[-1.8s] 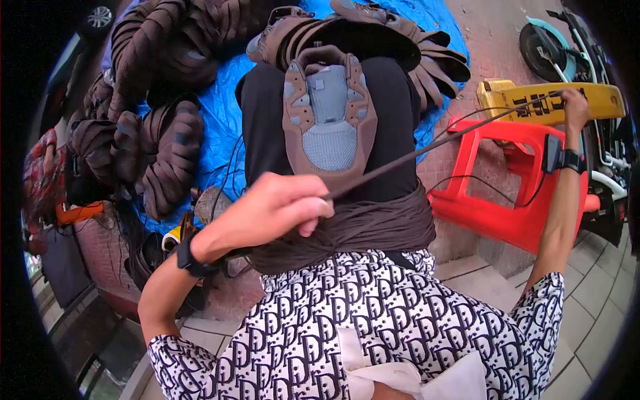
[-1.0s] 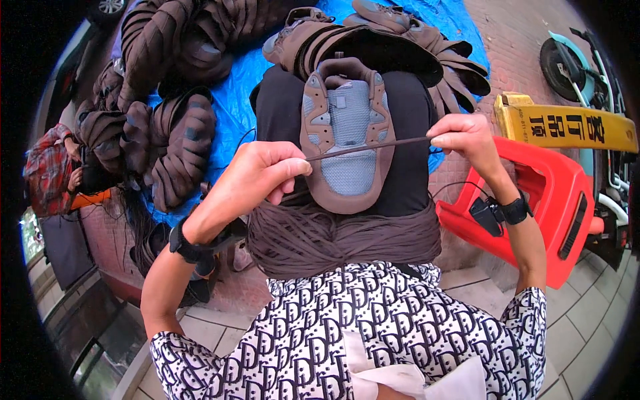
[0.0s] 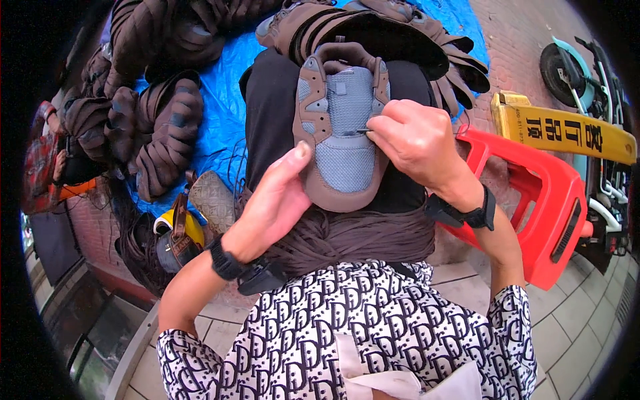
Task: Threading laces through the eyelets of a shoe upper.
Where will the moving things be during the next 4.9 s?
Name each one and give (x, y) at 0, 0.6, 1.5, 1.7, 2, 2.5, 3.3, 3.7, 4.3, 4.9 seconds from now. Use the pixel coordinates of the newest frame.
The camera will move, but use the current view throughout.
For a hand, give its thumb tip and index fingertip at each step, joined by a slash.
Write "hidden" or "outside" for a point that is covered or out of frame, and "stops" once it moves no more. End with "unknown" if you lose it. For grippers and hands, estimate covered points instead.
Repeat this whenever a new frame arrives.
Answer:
brown shoelace: (360, 131) (361, 139) (354, 140) (354, 137) (352, 137) (347, 138) (365, 133) (348, 142) (345, 141) (338, 144)
left hand: (310, 148)/(335, 145) (325, 146)/(338, 130) (325, 153)/(333, 130) (325, 151)/(338, 131) (323, 152)/(336, 132) (322, 154)/(334, 130) (319, 159)/(331, 128) (321, 158)/(329, 130) stops
right hand: (379, 135)/(380, 127) (376, 142)/(379, 135) (362, 144)/(365, 135) (369, 141)/(367, 132) (363, 140)/(360, 130) (360, 140)/(357, 130) (374, 136)/(373, 128) (366, 146)/(365, 141) (361, 141)/(360, 137) (357, 140)/(351, 135)

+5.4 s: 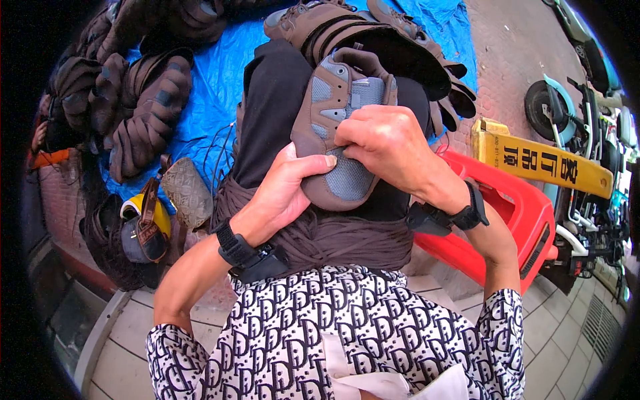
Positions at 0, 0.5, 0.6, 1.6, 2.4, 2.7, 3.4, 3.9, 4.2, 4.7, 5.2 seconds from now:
brown and grey-blue shoe upper: (338, 130) (347, 147) (347, 147) (345, 121) (426, 174) outside hidden (379, 150) (355, 103) (349, 126) (340, 129)
brown shoelace: (339, 149) (343, 124) (273, 123) (350, 121) (489, 144) (519, 359) outside (387, 153) (355, 95) (339, 134) (334, 125)
left hand: (333, 158)/(338, 131) (301, 154)/(291, 138) (300, 137)/(298, 123) unknown
right hand: (351, 146)/(348, 137) (295, 96)/(287, 81) (281, 113)/(271, 102) (588, 131)/(590, 114) unknown

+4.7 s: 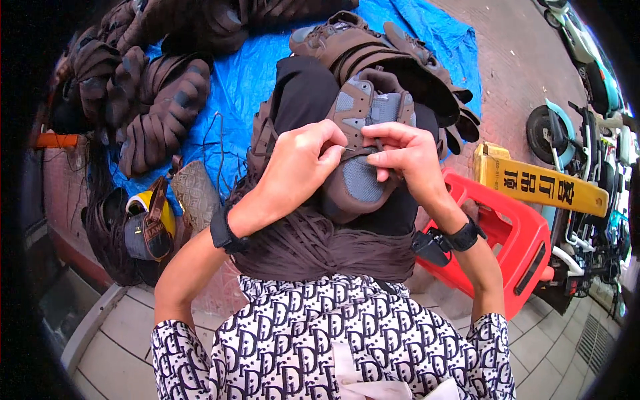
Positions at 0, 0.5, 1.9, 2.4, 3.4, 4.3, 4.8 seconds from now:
brown and grey-blue shoe upper: (364, 145) (362, 148) (367, 150) (376, 149) stops
brown shoelace: (357, 152) (355, 144) (362, 146) (375, 146) (384, 155) (393, 152) (386, 148)
left hand: (337, 147)/(338, 140) (331, 141)/(334, 135) (331, 147)/(337, 133) (371, 138)/(361, 128) (387, 141)/(383, 143) (394, 145)/(397, 141) (391, 135)/(392, 137)
right hand: (371, 158)/(363, 131) (366, 148)/(358, 122) (358, 142)/(345, 137) (385, 139)/(389, 132) (403, 163)/(406, 164) (400, 161)/(407, 156) (400, 149)/(409, 144)

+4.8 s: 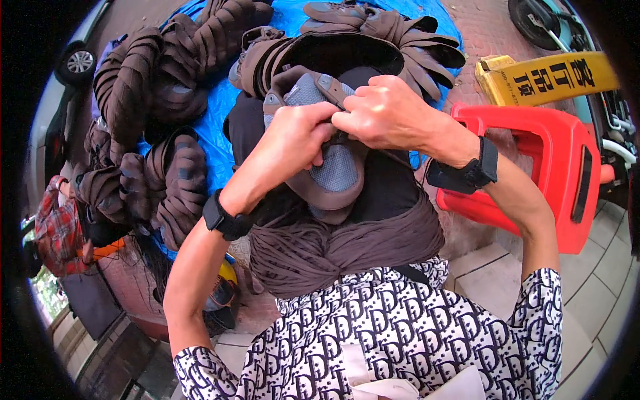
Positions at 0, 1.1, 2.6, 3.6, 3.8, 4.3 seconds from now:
brown and grey-blue shoe upper: (326, 142) (323, 137) (302, 145) (314, 144) (312, 148) (321, 140)
brown shoelace: (334, 137) (330, 134) (283, 160) (326, 149) (321, 154) (323, 138)
left hand: (329, 123)/(335, 123) (312, 134)/(322, 121) (328, 204)/(333, 170) (324, 212)/(335, 189) (319, 212)/(330, 190) (230, 123)/(244, 114)
right hand: (353, 128)/(355, 120) (323, 123)/(327, 119) (287, 132)/(279, 126) unknown

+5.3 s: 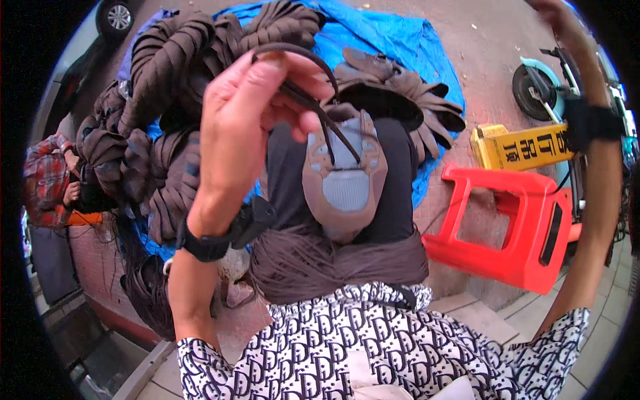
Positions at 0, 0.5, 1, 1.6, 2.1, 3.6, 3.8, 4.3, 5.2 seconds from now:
brown and grey-blue shoe upper: (345, 170) (340, 161) (337, 183) (339, 166) (340, 172) (337, 175) (337, 172) stops
brown shoelace: (340, 155) (337, 136) (335, 177) (338, 159) (340, 167) (331, 174) (339, 175) (331, 179) (336, 175)
left hand: (256, 49)/(304, 69) (226, 39)/(263, 48) (148, 151)/(163, 164) (121, 181)/(128, 176) (102, 184)/(107, 180) (314, 173)/(317, 165) (317, 182)/(326, 168) (298, 176)/(299, 170) (327, 160)/(325, 154)
right hand: (523, 24)/(516, 21) (377, 40)/(370, 47) (460, 86)/(458, 109) (480, 117)/(476, 120) (530, 128)/(522, 118) (343, 174)/(340, 172) (341, 177)/(339, 177) (361, 164)/(354, 158) (353, 164)/(361, 162)

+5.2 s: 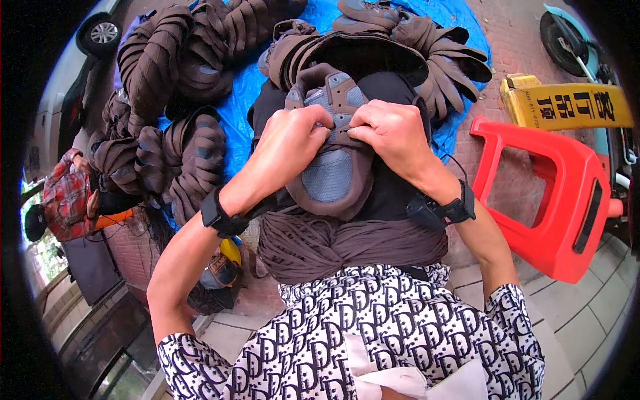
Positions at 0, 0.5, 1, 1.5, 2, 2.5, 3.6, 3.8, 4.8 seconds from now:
brown and grey-blue shoe upper: (330, 142) (339, 140) (341, 140) (331, 144) (326, 140) (345, 137) (343, 147) (345, 153) (326, 146)
brown shoelace: (335, 145) (345, 140) (348, 136) (342, 145) (299, 136) (344, 126) (342, 135) (343, 143) (316, 149)
left hand: (323, 129)/(321, 123) (340, 126)/(339, 119) (345, 126)/(354, 122) (336, 134)/(334, 133) (324, 163)/(332, 164) (126, 196)/(122, 186) (125, 182)/(126, 180) (131, 199)/(130, 199) (300, 137)/(301, 129)
right hand: (353, 131)/(362, 127) (364, 129)/(371, 129) (360, 131)/(363, 127) (357, 130)/(339, 101) (325, 156)/(308, 144) (519, 79)/(516, 80) (583, 69)/(574, 66) (565, 76)/(558, 78) (335, 162)/(333, 153)

